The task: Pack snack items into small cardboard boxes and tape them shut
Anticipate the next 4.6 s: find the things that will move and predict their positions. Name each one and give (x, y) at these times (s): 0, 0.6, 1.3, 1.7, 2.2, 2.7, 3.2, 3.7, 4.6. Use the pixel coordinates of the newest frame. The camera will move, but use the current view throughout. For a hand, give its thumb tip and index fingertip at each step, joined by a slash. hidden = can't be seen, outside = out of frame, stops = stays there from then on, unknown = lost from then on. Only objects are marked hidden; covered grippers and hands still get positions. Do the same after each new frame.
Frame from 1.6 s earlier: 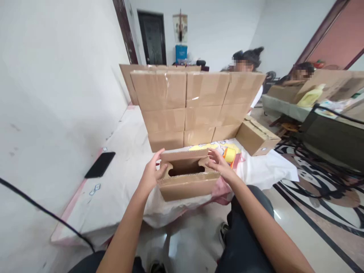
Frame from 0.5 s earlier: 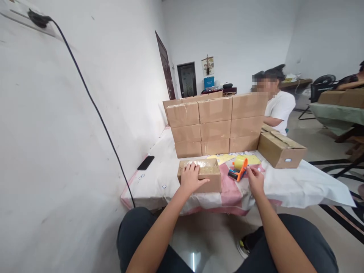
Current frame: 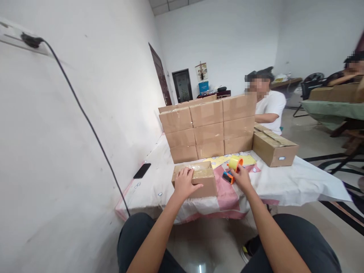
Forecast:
orange and blue tape dispenser with yellow roll: (235, 176) (239, 187) (243, 186) (258, 183) (265, 179) (284, 178) (238, 172) (232, 167) (232, 167)
strip of clear tape: hidden hidden hidden (249, 204) (245, 202) (232, 211) (220, 195) (214, 186) (204, 166)
left hand: (202, 185)/(194, 171) (229, 180)/(229, 168) (241, 190)/(241, 199) (252, 206)/(254, 216) (242, 209)/(244, 217) (228, 210)/(225, 220) (219, 194)/(222, 197) (215, 190)/(219, 191) (203, 184)/(200, 168)

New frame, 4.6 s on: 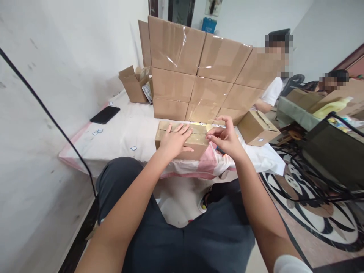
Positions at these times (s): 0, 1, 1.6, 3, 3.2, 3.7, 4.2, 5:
small taped cardboard box: (182, 141) (181, 141) (182, 142) (181, 141) (181, 141) (182, 141) (183, 142) (188, 133)
strip of clear tape: (209, 130) (208, 135) (210, 137) (205, 128) (200, 131) hidden hidden hidden
left hand: (192, 149)/(194, 131) (194, 148)/(194, 132) (196, 149)/(194, 131) (200, 145)/(194, 134) (200, 144)/(194, 134) (199, 145)/(195, 135) (198, 144)/(201, 142) (195, 161)/(204, 147)
right hand: (208, 137)/(215, 122) (205, 145)/(209, 129) (207, 143)/(216, 128) (206, 123)/(207, 127) (199, 125)/(202, 129) (201, 124)/(201, 124) (203, 124)/(200, 127) (238, 125)/(236, 125)

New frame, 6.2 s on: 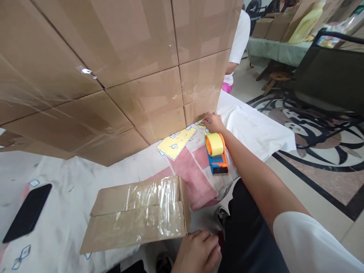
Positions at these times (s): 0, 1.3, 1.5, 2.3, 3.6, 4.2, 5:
small taped cardboard box: (138, 212) (138, 212) (138, 212) (138, 212) (138, 212) (138, 212) (146, 210)
small blue and white label sticker: hidden (212, 121) (211, 130) (282, 179) (157, 241) (201, 254) (186, 202)
left hand: (214, 248)/(216, 245) (210, 266)/(218, 272) unknown
right hand: (205, 121)/(202, 123) (211, 123)/(214, 122) (210, 134)/(213, 131) (292, 185)/(306, 160) (217, 123)/(218, 117) (199, 263)/(204, 256) (188, 201)/(187, 204)

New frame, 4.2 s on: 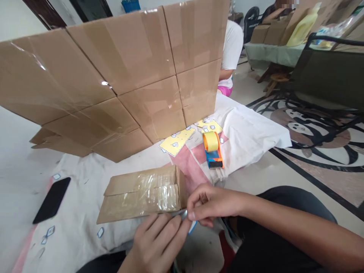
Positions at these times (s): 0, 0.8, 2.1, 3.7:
small taped cardboard box: (143, 194) (148, 192) (145, 199) (152, 159)
small blue and white label sticker: (191, 221) (183, 190) hidden hidden
left hand: (183, 228)/(191, 219) (111, 184)/(113, 177) (115, 189)/(116, 183) (103, 145)/(119, 130)
right hand: (187, 223)/(194, 225) (185, 189)/(185, 191) (183, 198)/(177, 179) (219, 179)/(216, 165)

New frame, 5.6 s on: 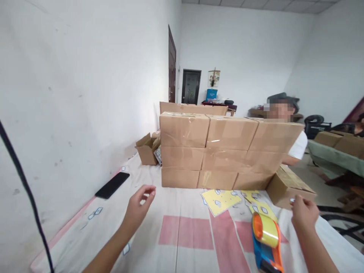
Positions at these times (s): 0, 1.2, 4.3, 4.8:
small taped cardboard box: (147, 150) (125, 154) (186, 268) (192, 254)
white snack packet: (158, 155) hidden (188, 239) (198, 236)
left hand: (154, 190)/(155, 189) (132, 163)/(135, 160) (115, 247)/(153, 247) (152, 239)/(150, 205)

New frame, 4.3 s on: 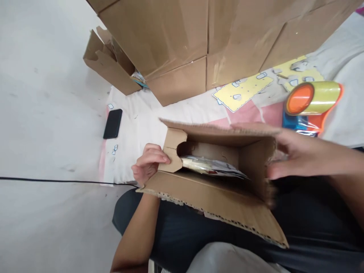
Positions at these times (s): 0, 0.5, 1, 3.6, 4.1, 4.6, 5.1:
orange and blue tape dispenser with yellow roll: (310, 108) (310, 108) (310, 108) hidden (260, 148) (266, 135) (274, 117)
small taped cardboard box: (213, 173) (210, 158) (213, 154) (174, 116) stops
white snack packet: (213, 166) (213, 156) hidden hidden hidden hidden hidden
strip of clear tape: hidden hidden hidden (260, 183) (257, 187) (245, 169) (236, 169)
left hand: (117, 182)/(169, 163) (160, 161)/(138, 129) (188, 167)/(185, 151) (263, 196)/(268, 201) (255, 194)/(256, 195) (239, 171)/(243, 174) (231, 164)/(236, 167)
right hand: (247, 163)/(232, 130) (245, 149)/(234, 116) (254, 162)/(240, 149) unknown

